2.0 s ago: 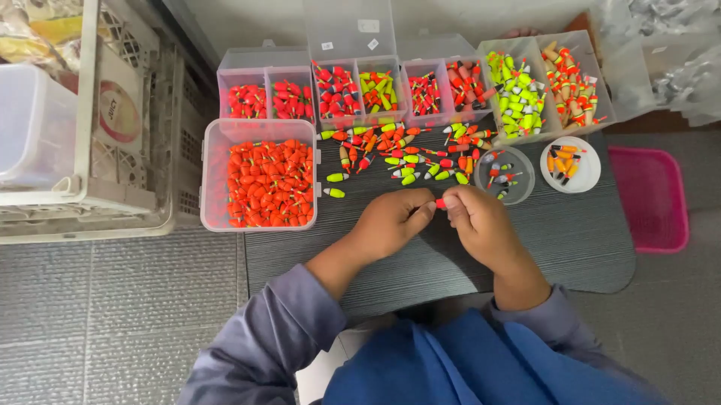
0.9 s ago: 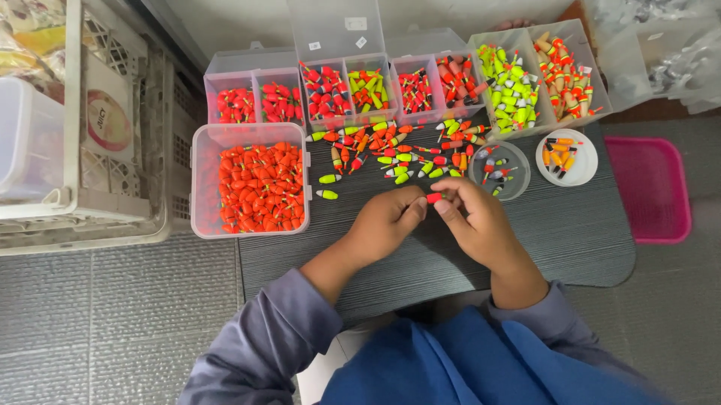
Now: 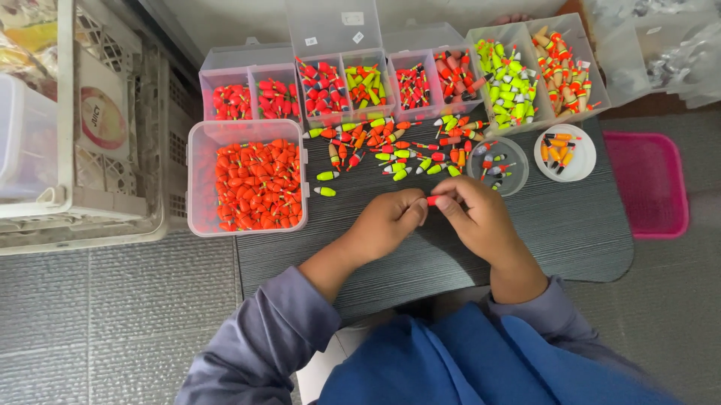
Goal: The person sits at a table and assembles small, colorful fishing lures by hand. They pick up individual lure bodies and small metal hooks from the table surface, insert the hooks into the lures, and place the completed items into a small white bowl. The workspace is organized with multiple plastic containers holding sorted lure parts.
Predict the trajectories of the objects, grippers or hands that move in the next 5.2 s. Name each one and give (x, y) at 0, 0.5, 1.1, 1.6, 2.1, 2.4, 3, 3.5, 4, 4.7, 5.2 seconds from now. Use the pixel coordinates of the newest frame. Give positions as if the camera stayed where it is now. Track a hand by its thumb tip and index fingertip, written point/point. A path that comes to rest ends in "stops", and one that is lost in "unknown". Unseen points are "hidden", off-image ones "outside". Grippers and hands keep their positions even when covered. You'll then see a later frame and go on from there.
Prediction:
red fishing float with dark tip: (433, 200) (434, 203) (431, 194) (431, 196) (423, 197) (414, 177) hidden hidden hidden hidden hidden
tan float with yellow and orange bands: (333, 155) (333, 155) (333, 155) (333, 155) (333, 155) (333, 155) (367, 154) (396, 152) (418, 188) (424, 190) (421, 184)
left hand: (421, 200)/(421, 223) (420, 203)/(419, 228) (416, 194)/(420, 220) (418, 194)/(419, 219) (412, 194)/(410, 216) (404, 180)/(414, 202) (426, 212)/(428, 206) (416, 189)/(409, 171) (409, 182)/(408, 193) (411, 185)/(416, 202) (407, 184)/(414, 196)
right hand: (434, 194)/(433, 190) (445, 192)/(438, 201) (429, 205)/(431, 184) (431, 202)/(431, 186) (421, 206)/(415, 183) (415, 178)/(428, 186) (334, 158)/(332, 152) (396, 165)/(395, 149) (423, 188)/(421, 176) (433, 183)/(431, 182) unknown

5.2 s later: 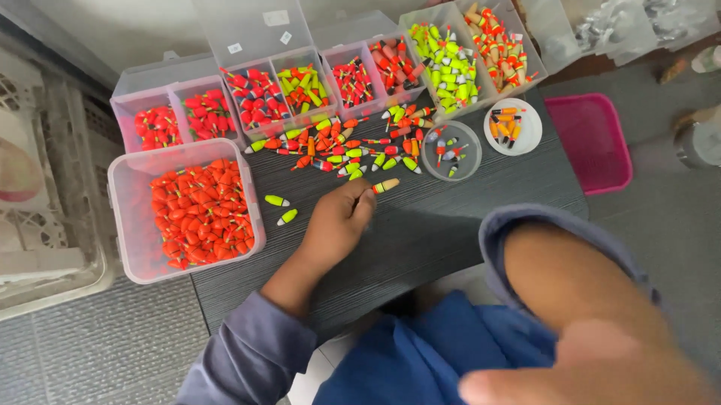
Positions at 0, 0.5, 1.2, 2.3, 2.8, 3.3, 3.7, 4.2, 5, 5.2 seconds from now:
left hand: (369, 190)/(379, 201) (375, 194)/(384, 204) (374, 196)/(383, 213) (365, 190)/(375, 212) (363, 189)/(375, 213) (364, 187)/(375, 214) (372, 192)/(379, 218) (367, 188)/(376, 214) (384, 201)/(383, 201) (383, 202)/(382, 200)

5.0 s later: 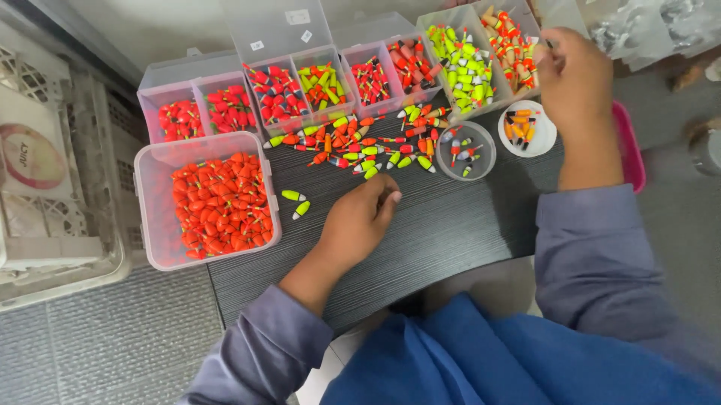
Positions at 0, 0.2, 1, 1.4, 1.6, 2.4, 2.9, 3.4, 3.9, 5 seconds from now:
left hand: (395, 197)/(394, 196) (394, 198)/(393, 195) (378, 183)/(386, 188) (376, 181)/(386, 192) stops
right hand: (544, 54)/(540, 38) (464, 99)/(465, 84) (391, 177)/(383, 167) (394, 179)/(393, 170) (388, 181)/(388, 161) (399, 171)/(397, 169) (399, 173)/(394, 169) (399, 172)/(395, 167) (397, 173)/(392, 167) (397, 179)/(392, 161)

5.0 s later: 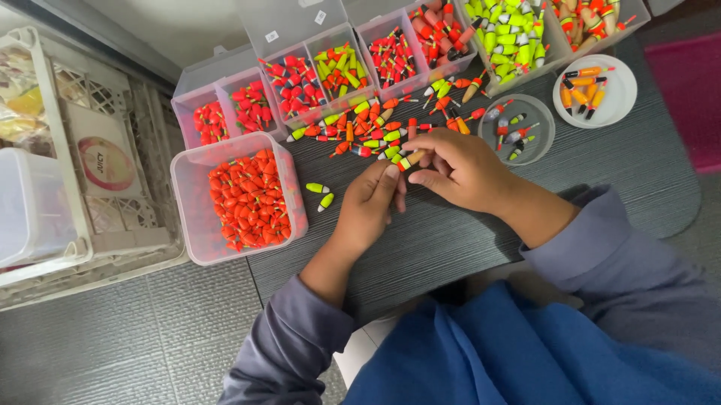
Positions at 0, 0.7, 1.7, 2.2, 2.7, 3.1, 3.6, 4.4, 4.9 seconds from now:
tan float with yellow and orange bands: (474, 87) (474, 87) hidden hidden (413, 157) (412, 156) (412, 156) stops
left hand: (392, 167)/(407, 192) (397, 168)/(410, 195) (401, 169)/(412, 182) (401, 170)/(411, 174) (396, 169)/(411, 179) (398, 170)/(410, 183) (399, 173)/(406, 188) stops
right hand: (411, 171)/(406, 150) (413, 170)/(405, 156) (475, 85)/(461, 86) (449, 91)/(455, 95) (415, 170)/(415, 159) (413, 169)/(421, 164) (412, 170)/(426, 170) (413, 170)/(412, 169) (417, 167)/(405, 160)

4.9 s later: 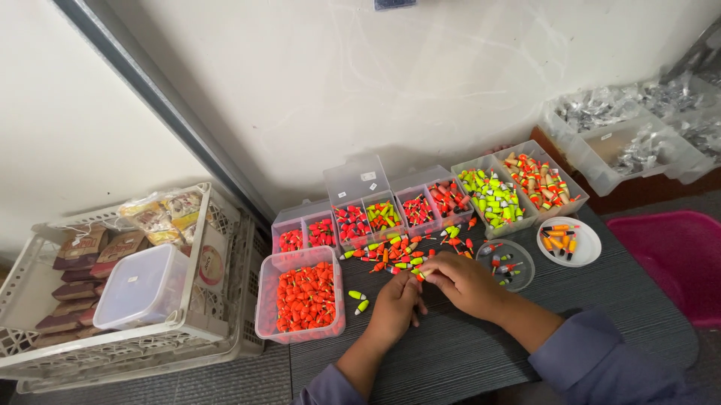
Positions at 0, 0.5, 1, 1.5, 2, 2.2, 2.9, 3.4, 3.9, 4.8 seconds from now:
right hand: (429, 276)/(421, 271) (428, 280)/(421, 268) (427, 282)/(421, 269) (429, 280)/(423, 264) (429, 275)/(440, 280) (429, 281)/(422, 268) (429, 275)/(427, 276) (425, 284)/(418, 268) (431, 274)/(433, 278) (450, 249)/(454, 238)

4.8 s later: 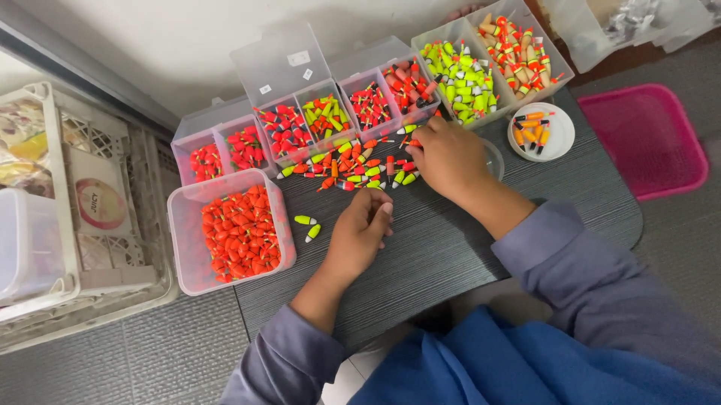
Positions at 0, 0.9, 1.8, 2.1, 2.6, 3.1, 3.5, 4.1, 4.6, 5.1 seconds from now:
left hand: (385, 205)/(390, 203) (377, 202)/(387, 209) (371, 199)/(382, 210) stops
right hand: (413, 152)/(418, 139) (385, 202)/(387, 193) (384, 198)/(379, 187) (380, 203)/(373, 184) (385, 200)/(379, 186) (382, 205)/(375, 188) (384, 206)/(378, 186) (383, 203)/(376, 187) stops

